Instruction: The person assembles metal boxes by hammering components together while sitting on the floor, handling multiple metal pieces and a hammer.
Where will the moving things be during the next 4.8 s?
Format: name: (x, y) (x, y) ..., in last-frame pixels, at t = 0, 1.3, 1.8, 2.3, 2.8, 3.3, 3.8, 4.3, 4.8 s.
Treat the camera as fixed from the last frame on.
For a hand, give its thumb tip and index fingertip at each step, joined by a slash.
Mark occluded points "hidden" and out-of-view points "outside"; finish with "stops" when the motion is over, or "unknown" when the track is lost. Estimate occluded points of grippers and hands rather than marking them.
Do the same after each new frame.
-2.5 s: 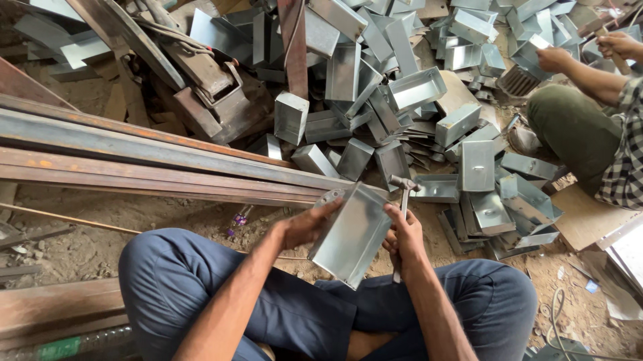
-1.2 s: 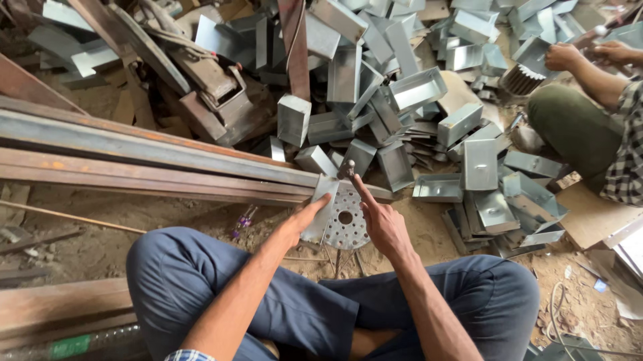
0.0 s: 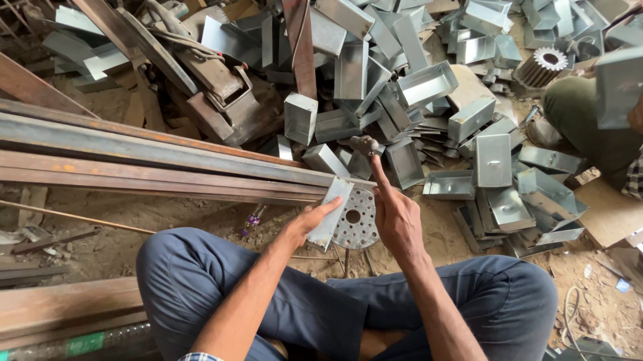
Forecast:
open rectangular sheet-metal box: (331, 213) (330, 214) (317, 192) (335, 185) (338, 184) (352, 194) (349, 194) (348, 193) (344, 191)
ball-peen hammer: (379, 172) (381, 186) (385, 193) (389, 206) (380, 208) (386, 199) (405, 196) (395, 171) (409, 214)
left hand: (339, 201)/(322, 207) (336, 203)/(316, 210) (326, 190)/(312, 184) (350, 211)/(315, 169) (349, 211)/(314, 169) (355, 228)/(335, 174) stops
right hand: (374, 193)/(378, 160) (375, 199)/(378, 169) (383, 200)/(392, 171) (382, 232)/(388, 194) (373, 234)/(378, 193) (378, 227)/(384, 186) (395, 219)/(409, 183) (393, 191)/(404, 153) (410, 204)/(411, 186)

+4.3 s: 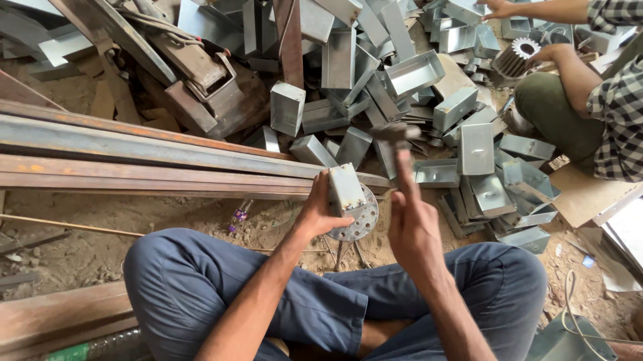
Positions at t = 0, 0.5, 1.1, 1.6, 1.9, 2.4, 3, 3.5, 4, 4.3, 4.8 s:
open rectangular sheet-metal box: (346, 189) (342, 187) (333, 198) (346, 230) (364, 205) (363, 193) (358, 187) (357, 188) (355, 185) (356, 185) (351, 196)
ball-peen hammer: (404, 170) (410, 212) (411, 214) (410, 203) (431, 210) (423, 191) (392, 222) (384, 225) (382, 224) (378, 228) (393, 204)
left hand: (353, 223)/(332, 171) (353, 221)/(330, 168) (306, 176)/(340, 181) (336, 197)/(358, 210) (312, 169)/(348, 184) (352, 220)/(352, 159) (347, 217)/(368, 163) (350, 219)/(367, 166) (350, 218)/(367, 164) (350, 215)/(365, 163) (340, 221)/(358, 167)
right hand: (401, 191)/(415, 151) (411, 202)/(411, 182) (405, 206)/(405, 202) (380, 209)/(398, 201) (400, 208)/(419, 203) (407, 198)/(416, 204) (383, 225)/(389, 226) (378, 232)/(381, 227) (375, 231)/(380, 227) (373, 230)/(379, 226) (386, 218)/(390, 215)

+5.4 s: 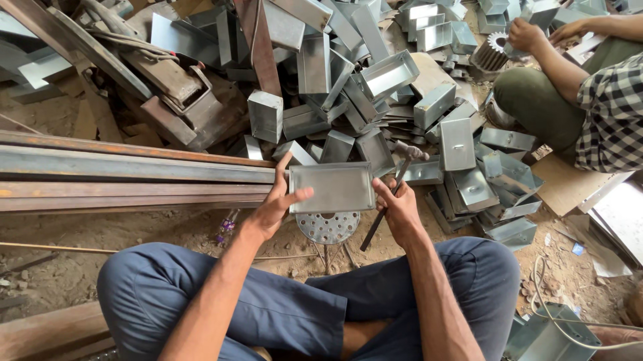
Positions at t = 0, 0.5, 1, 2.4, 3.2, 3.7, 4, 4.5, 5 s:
open rectangular sheet-metal box: (331, 188) (322, 218) (306, 201) (312, 202) (314, 201) (315, 202) (317, 202) (326, 208) (334, 206)
ball-peen hammer: (392, 191) (368, 187) (358, 194) (365, 180) (372, 196) (362, 214) (369, 198) (399, 186) (392, 178)
left hand: (312, 199)/(291, 153) (316, 206)/(320, 190) (319, 209)/(297, 188) (306, 187)/(309, 180) (311, 186)/(309, 180) (311, 188)/(314, 182) (319, 200)/(311, 182) (305, 207)/(325, 172) (333, 224)/(323, 203)
right hand: (377, 178)/(387, 188) (344, 202)/(361, 195) (353, 189)/(362, 197) (359, 186)/(364, 191) (357, 202)/(360, 203) (355, 213)/(360, 211) (360, 204)/(366, 204) (392, 181)/(389, 189) (392, 181)/(384, 179)

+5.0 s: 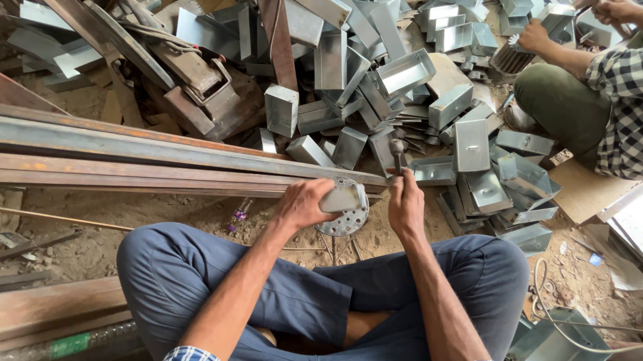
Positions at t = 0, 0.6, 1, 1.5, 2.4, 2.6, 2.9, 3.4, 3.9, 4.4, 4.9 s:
open rectangular sheet-metal box: (342, 198) (317, 199) (317, 198) (320, 201) (321, 201) (317, 206) (327, 216) (322, 162) stops
ball-peen hammer: (400, 172) (378, 173) (373, 171) (364, 175) (354, 184) (375, 172) (390, 181) (378, 176) (361, 181) (378, 175) (378, 178)
left hand: (339, 216)/(331, 195) (324, 206)/(306, 190) (320, 204)/(305, 188) (320, 209)/(308, 195) (325, 211)/(311, 192) (334, 201)/(317, 188) (346, 211)/(316, 186) (338, 185)/(303, 151) (337, 191)/(293, 147) stops
right hand: (400, 174)/(392, 173) (371, 179)/(368, 158) (364, 178)/(359, 156) (360, 180)/(353, 160) (353, 181)/(346, 161) (365, 177)/(367, 153) (391, 174)/(397, 152) (374, 189)/(380, 161) (362, 196)/(359, 169) (373, 194)/(375, 164) (369, 194)/(371, 166)

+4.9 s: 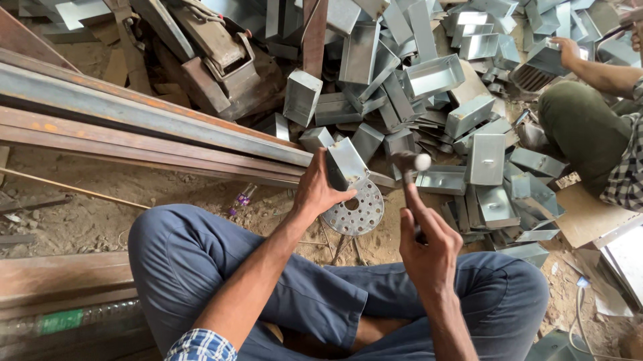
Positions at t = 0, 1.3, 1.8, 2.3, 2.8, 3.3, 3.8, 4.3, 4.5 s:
open rectangular sheet-metal box: (346, 165) (343, 167) (345, 167) (354, 180) (358, 179) (359, 181) (359, 180) (358, 182) (354, 183)
ball-peen hammer: (413, 198) (401, 200) (404, 201) (385, 208) (380, 199) (383, 178) (396, 143) (395, 143) (389, 153)
left hand: (356, 195)/(320, 145) (354, 196)/(326, 150) (353, 196)/(327, 149) (356, 215)/(343, 158) (357, 214)/(344, 159) (359, 214)/(346, 160) (357, 216)/(342, 159) stops
right hand: (401, 212)/(408, 184) (391, 216)/(399, 188) (390, 219)/(398, 189) (382, 222)/(385, 205) (382, 195)/(371, 159) (383, 181)/(369, 150) (392, 163)/(383, 131) (397, 149)/(390, 115) (394, 165)/(383, 139)

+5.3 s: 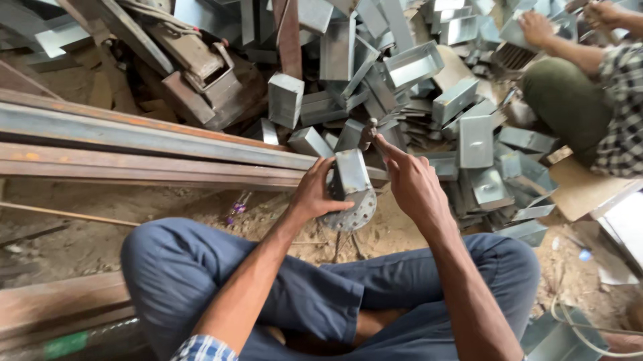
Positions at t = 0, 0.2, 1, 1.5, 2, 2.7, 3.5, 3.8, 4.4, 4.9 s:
open rectangular sheet-metal box: (350, 174) (345, 175) (341, 196) (343, 205) (349, 202) (330, 199) (304, 209) (303, 209) (307, 211) (298, 215)
ball-peen hammer: (388, 156) (416, 155) (402, 207) (422, 177) outside (419, 171) (393, 192) (391, 184) (391, 189) (399, 186)
left hand: (350, 211)/(332, 158) (348, 209)/(329, 158) (319, 209)/(326, 180) (335, 239)/(346, 177) (339, 238)/(357, 171) (341, 227)/(336, 202) (317, 218)/(306, 213) (316, 218)/(305, 212) (321, 213)/(307, 199) (314, 212)/(293, 196)
right hand: (399, 161)/(387, 135) (410, 173)/(416, 139) (381, 192)/(391, 193) (417, 177)/(410, 173) outside (415, 168)/(415, 162) (409, 174)/(397, 173) (396, 168)/(384, 173) (411, 171)/(396, 171) (408, 175)/(396, 180)

